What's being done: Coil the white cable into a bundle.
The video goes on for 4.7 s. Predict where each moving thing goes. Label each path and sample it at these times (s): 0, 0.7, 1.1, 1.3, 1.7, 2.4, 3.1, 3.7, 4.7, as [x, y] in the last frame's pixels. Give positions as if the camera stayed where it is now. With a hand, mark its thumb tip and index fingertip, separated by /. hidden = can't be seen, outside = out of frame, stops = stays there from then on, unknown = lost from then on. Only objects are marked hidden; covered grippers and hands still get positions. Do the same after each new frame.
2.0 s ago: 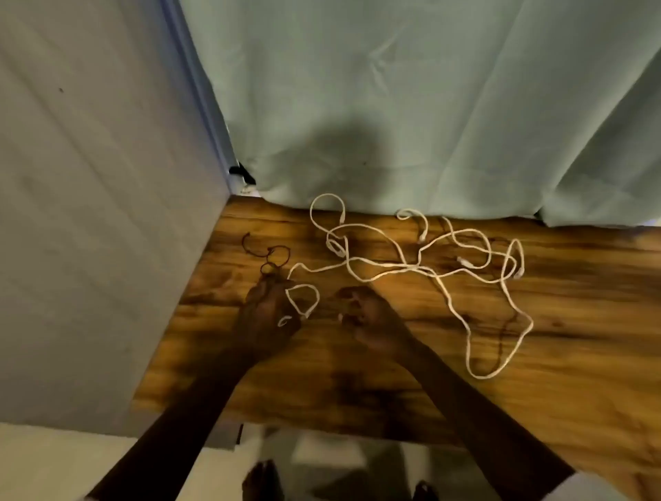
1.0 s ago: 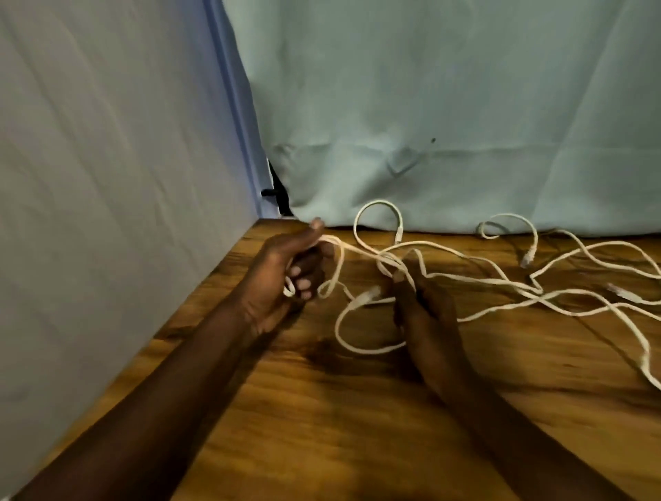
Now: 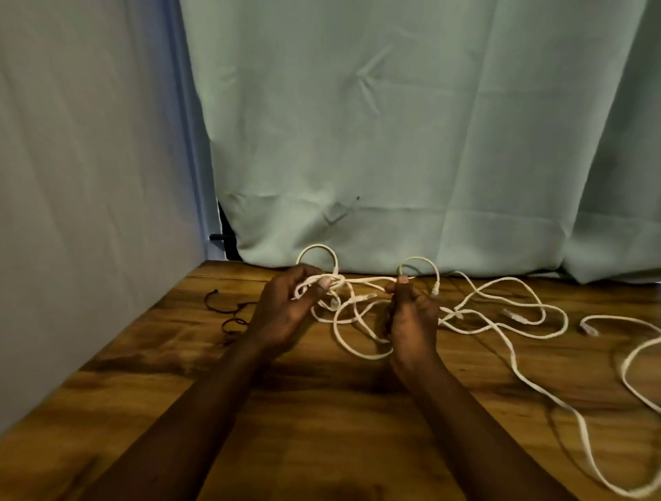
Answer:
white cable: [346, 289] [332, 294] [347, 294] [343, 287] [305, 288] [300, 300] [345, 305] [333, 279] [344, 263]
left hand: [328, 273]/[330, 280] [308, 278]/[324, 267] [328, 290]/[313, 262] [304, 268]/[302, 272] [246, 257]/[243, 266] [259, 280]/[248, 275] [341, 304]/[340, 286] [260, 251]/[246, 286] [329, 303]/[326, 298]
right hand: [401, 275]/[383, 286] [352, 289]/[332, 302] [370, 290]/[360, 298] [376, 290]/[366, 295] [345, 299]/[336, 301] [335, 312]/[330, 312] [333, 313]/[326, 324] [391, 289]/[388, 309] [330, 259]/[328, 284]

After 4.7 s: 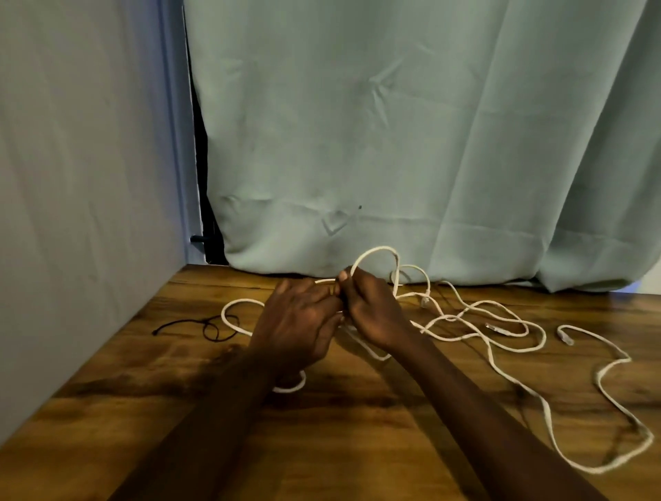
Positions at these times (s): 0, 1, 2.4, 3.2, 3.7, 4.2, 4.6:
white cable: [356, 274] [341, 310] [404, 280] [390, 281] [356, 295] [346, 295] [341, 303]
left hand: [341, 315]/[337, 309] [323, 287]/[334, 300] [323, 304]/[332, 309] [381, 364]/[378, 350] [337, 320]/[340, 300] [322, 288]/[332, 296] [317, 289]/[319, 285]
right hand: [342, 270]/[339, 295] [356, 284]/[373, 310] [446, 266]/[463, 294] [367, 271]/[367, 288] [336, 307]/[358, 311] [372, 275]/[388, 316] [351, 306]/[354, 327]

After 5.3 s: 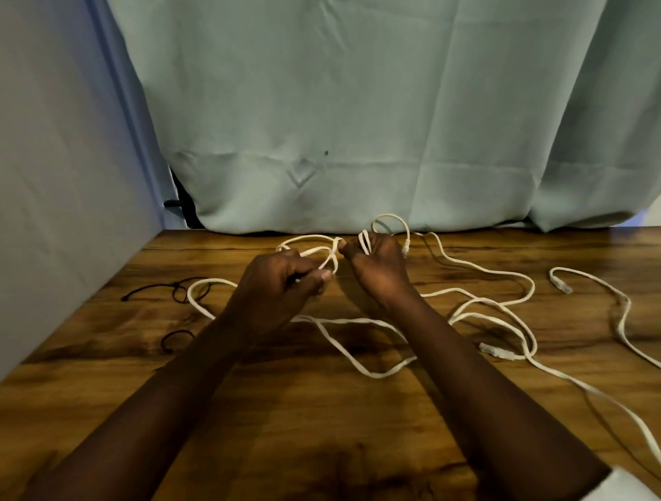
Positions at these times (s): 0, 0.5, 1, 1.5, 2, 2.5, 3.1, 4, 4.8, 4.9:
white cable: [336, 253] [315, 269] [348, 243] [342, 244] [331, 235] [323, 238] [359, 234] [293, 262] [300, 272] [296, 279]
left hand: [326, 268]/[321, 286] [316, 291]/[317, 250] [307, 263]/[307, 276] [221, 213]/[246, 243] [234, 226]/[235, 262] [233, 233]/[236, 265] [281, 248]/[273, 250] [304, 263]/[299, 251] [301, 268]/[305, 257] [299, 266]/[303, 255]
right hand: [339, 241]/[349, 257] [315, 244]/[334, 266] [379, 216]/[383, 230] [361, 214]/[382, 249] [351, 216]/[357, 231] [330, 216]/[330, 229] [390, 207]/[396, 225] [300, 245]/[308, 289] [308, 240]/[320, 271] [300, 253]/[319, 268]

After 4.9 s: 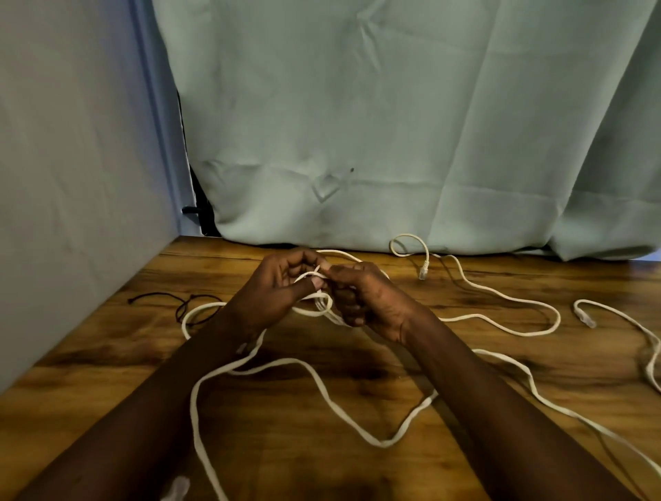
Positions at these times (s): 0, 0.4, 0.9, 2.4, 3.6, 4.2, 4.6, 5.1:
white cable: [318, 294] [325, 279] [312, 287] [345, 280] [359, 268] [393, 269] [386, 263] [382, 264]
left hand: [322, 281]/[327, 270] [331, 270]/[343, 259] [317, 263]/[323, 270] [301, 256]/[297, 275] [325, 269]/[340, 286] [352, 283]/[343, 300] [322, 272]/[325, 310] [333, 273]/[335, 300]
right hand: [324, 269]/[344, 286] [337, 238]/[350, 274] [325, 254]/[345, 283] [359, 241]/[397, 267] [381, 241]/[388, 271] [403, 248]/[388, 267] [372, 248]/[375, 268] [373, 266]/[379, 265]

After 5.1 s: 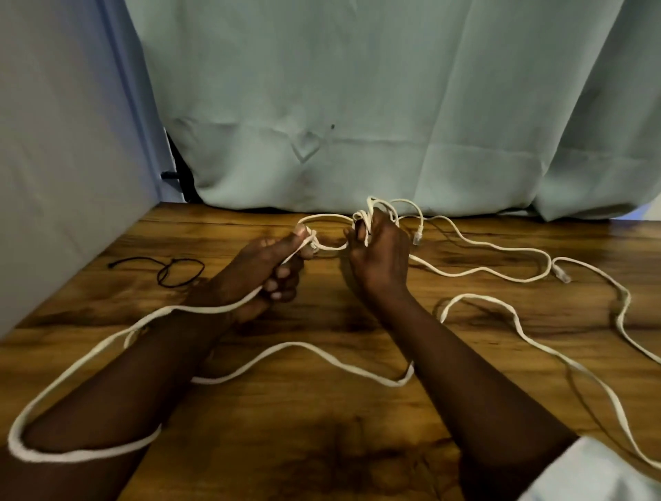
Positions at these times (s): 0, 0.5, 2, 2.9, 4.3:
white cable: [362, 222] [360, 222] [320, 247] [316, 252] [343, 221]
left hand: [310, 231]/[313, 258] [276, 236]/[273, 253] [325, 256]/[332, 226] [306, 227]/[314, 240] [286, 233]/[304, 233]
right hand: [354, 226]/[360, 225] [350, 227]/[355, 226] [339, 194]/[327, 241] [332, 210]/[329, 236] [371, 196]/[373, 211]

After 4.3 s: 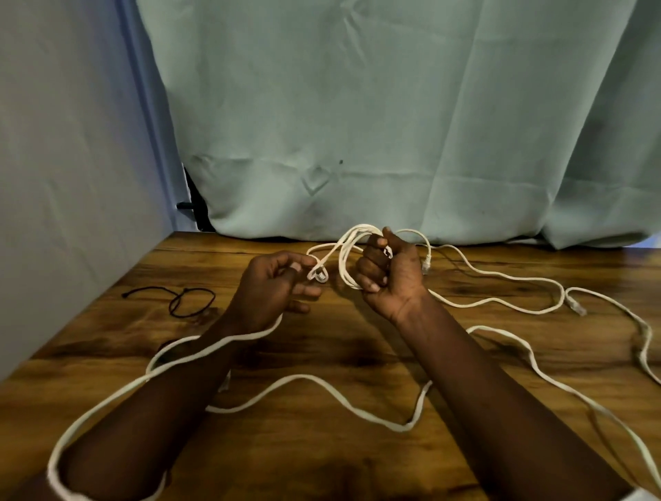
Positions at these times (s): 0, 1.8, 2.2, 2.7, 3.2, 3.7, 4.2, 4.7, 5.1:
white cable: [351, 253] [325, 264] [373, 249] [413, 259] [356, 247] [309, 279] [332, 284] [331, 276] [324, 292]
left hand: [295, 265]/[313, 264] [262, 249]/[273, 238] [321, 291]/[336, 259] [359, 332]/[376, 326] [333, 266]/[348, 275] [269, 231]/[307, 257] [314, 250]/[307, 221] [308, 252]/[330, 250] [321, 253]/[334, 255]
right hand: [379, 228]/[381, 244] [346, 226]/[356, 266] [402, 220]/[406, 238] [448, 235]/[441, 243] [344, 248]/[342, 251] [315, 251]/[333, 291] [339, 250]/[361, 275] [352, 236]/[356, 268] [348, 238]/[332, 274]

